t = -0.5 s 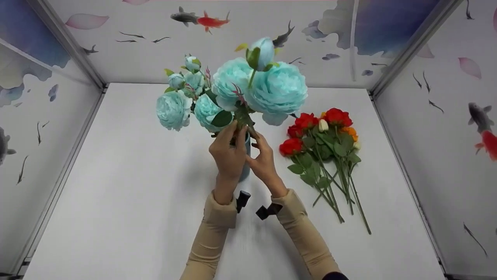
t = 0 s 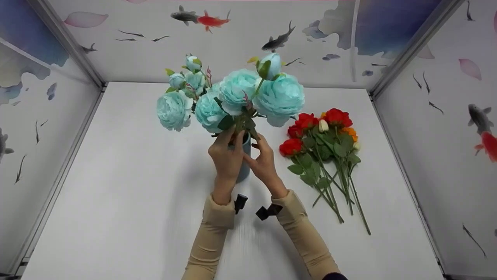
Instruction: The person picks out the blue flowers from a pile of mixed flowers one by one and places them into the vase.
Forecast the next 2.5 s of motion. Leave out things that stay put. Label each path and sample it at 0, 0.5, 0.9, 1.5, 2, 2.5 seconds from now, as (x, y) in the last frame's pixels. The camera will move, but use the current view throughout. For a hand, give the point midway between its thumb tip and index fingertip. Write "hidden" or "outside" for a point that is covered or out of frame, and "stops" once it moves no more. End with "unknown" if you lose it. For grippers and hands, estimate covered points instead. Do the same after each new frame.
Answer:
light blue peony stem with two blooms and a bud: (258, 96) (261, 98) (256, 107) (252, 105) (262, 113) (269, 125)
left hand: (244, 130) (245, 133) (245, 137) (244, 136) (241, 141) (244, 144)

